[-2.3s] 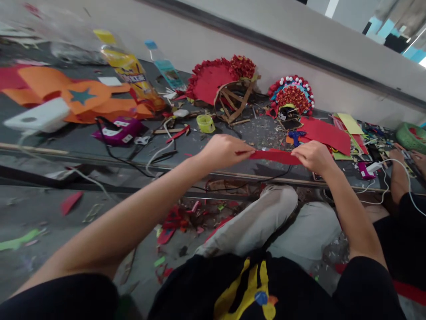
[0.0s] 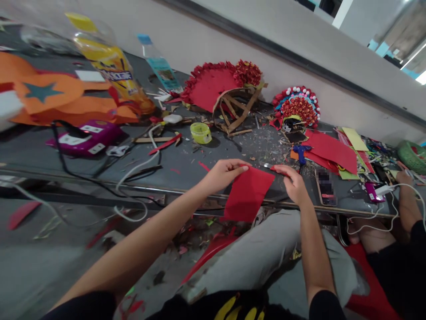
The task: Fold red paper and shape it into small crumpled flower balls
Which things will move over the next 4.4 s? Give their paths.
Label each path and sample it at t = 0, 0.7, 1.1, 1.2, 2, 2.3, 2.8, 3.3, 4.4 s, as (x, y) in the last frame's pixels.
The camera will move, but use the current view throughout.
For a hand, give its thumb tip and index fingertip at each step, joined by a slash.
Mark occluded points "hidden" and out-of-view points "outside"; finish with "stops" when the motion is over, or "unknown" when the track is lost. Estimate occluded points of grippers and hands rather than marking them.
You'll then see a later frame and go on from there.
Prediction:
creased red paper sheet: (248, 191) (247, 190) (236, 178) (238, 185) (254, 194) (253, 202) (241, 188) (256, 192) (251, 189)
left hand: (252, 168)/(254, 168) (248, 167)/(248, 167) (229, 143)/(230, 138) (231, 147)/(233, 140) (247, 185)/(237, 196) (250, 186)/(239, 197) (227, 168)/(229, 172) (254, 197)/(260, 178) (251, 184)/(251, 187)
right hand: (280, 177)/(268, 170) (276, 182)/(276, 187) (258, 186)/(256, 183) (256, 185)/(254, 183) (260, 185)/(259, 178) (254, 185)/(255, 188) (269, 190)/(266, 180) (270, 187)/(267, 191) (255, 183)/(254, 182)

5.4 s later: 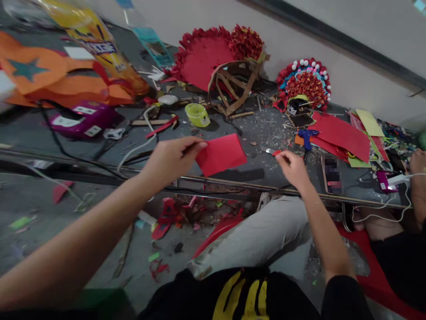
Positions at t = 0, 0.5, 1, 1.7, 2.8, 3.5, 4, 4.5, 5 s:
creased red paper sheet: (221, 155) (229, 158) (229, 158) (238, 151) (239, 143) (248, 146) (268, 131) (251, 131) (254, 165)
left hand: (201, 144)/(205, 144) (287, 196)/(288, 198) (199, 206)/(208, 196) (236, 160)/(229, 145) (225, 141)/(225, 141) (226, 149)/(230, 146) (265, 161)/(264, 140) (250, 142)/(253, 136) (230, 132)/(231, 134)
right hand: (277, 155)/(275, 159) (247, 161)/(246, 163) (252, 154)/(251, 160) (251, 158)/(249, 161) (253, 153)/(255, 142) (261, 151)/(266, 153) (278, 135)/(283, 146) (280, 134)/(286, 143) (298, 133)/(296, 135)

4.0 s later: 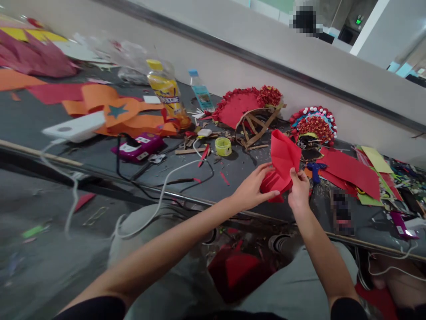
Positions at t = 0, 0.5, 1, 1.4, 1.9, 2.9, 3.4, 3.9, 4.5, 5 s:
creased red paper sheet: (282, 165) (268, 165) (267, 196) (279, 173) (282, 161) (273, 168) (270, 165) (277, 174) (281, 179) (283, 183)
left hand: (277, 192)/(277, 172) (266, 175)/(268, 168) (250, 165)/(249, 165) (244, 169)/(246, 161) (252, 172)/(256, 167) (235, 163)/(235, 167) (232, 161)/(226, 160) (242, 170)/(245, 167) (250, 179)/(253, 178) (254, 189)/(261, 177)
right hand: (291, 169)/(295, 179) (294, 170)/(298, 177) (308, 168)/(306, 169) (315, 169)/(314, 167) (320, 172)/(320, 166) (321, 180)/(330, 176) (314, 182)/(317, 177) (319, 181)/(321, 178) (317, 183)/(315, 180) (323, 180)/(323, 180)

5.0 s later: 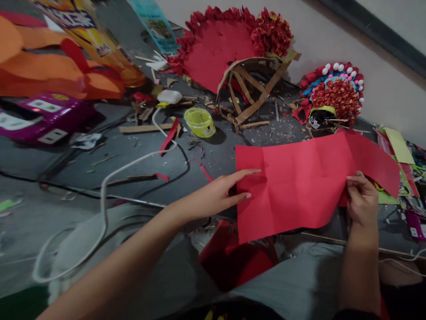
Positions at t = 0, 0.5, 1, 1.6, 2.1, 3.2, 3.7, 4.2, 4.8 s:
creased red paper sheet: (293, 185) (282, 168) (275, 152) (266, 158) (273, 170) (279, 177) (287, 174) (304, 168) (269, 182)
left hand: (252, 192)/(261, 172) (238, 174)/(238, 160) (220, 157)/(219, 145) (244, 172)/(249, 160) (259, 183)/(266, 179) (230, 173)/(242, 174) (197, 153)/(207, 139) (252, 189)/(255, 186) (228, 145)/(237, 149)
right hand: (346, 182)/(344, 181) (337, 182)/(339, 172) (338, 180)/(344, 171) (326, 181)/(324, 184) (302, 190)/(299, 182) (325, 179)/(326, 180) (351, 177)/(346, 178) (362, 193)/(360, 191) (313, 187)/(310, 191)

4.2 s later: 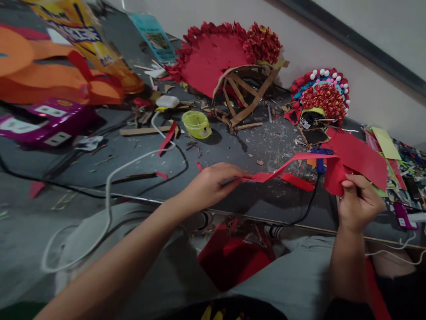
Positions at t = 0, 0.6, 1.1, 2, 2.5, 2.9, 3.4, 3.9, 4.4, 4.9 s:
creased red paper sheet: (293, 162) (261, 176) (241, 162) (250, 212) (268, 206) (262, 209) (267, 206) stops
left hand: (245, 182)/(249, 181) (222, 143)/(230, 147) (242, 173)/(235, 166) (246, 188)/(250, 180) (269, 177)/(272, 169) (274, 183)/(273, 187) (275, 178)/(274, 183) (272, 174)/(260, 181) stops
right hand: (343, 180)/(342, 180) (301, 178)/(300, 184) (268, 200)/(273, 175) (291, 177)/(300, 158) (285, 182)/(275, 180) (279, 185)/(277, 191) (280, 180)/(277, 187) stops

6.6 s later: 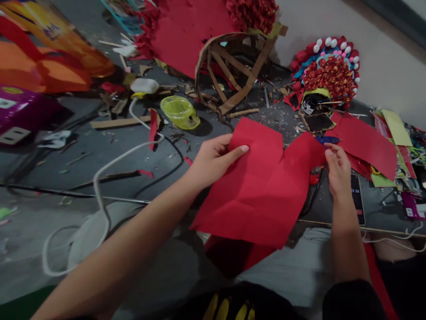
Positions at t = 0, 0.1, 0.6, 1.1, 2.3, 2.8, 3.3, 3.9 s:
creased red paper sheet: (256, 187) (259, 179) (262, 170) (265, 173) (266, 173) (262, 179) (277, 172) (262, 154)
left hand: (248, 148)/(250, 150) (244, 144)/(243, 144) (234, 136)/(232, 137) (229, 138)/(221, 154) (231, 137)/(222, 156) (214, 127)/(209, 148) (249, 147)/(243, 150) (223, 130)/(224, 139)
right hand: (324, 150)/(324, 146) (322, 150)/(321, 146) (310, 154)/(306, 160) (311, 154)/(308, 168) (311, 154)/(308, 168) (316, 153)/(312, 167) (328, 151)/(318, 155) (305, 156)/(303, 166)

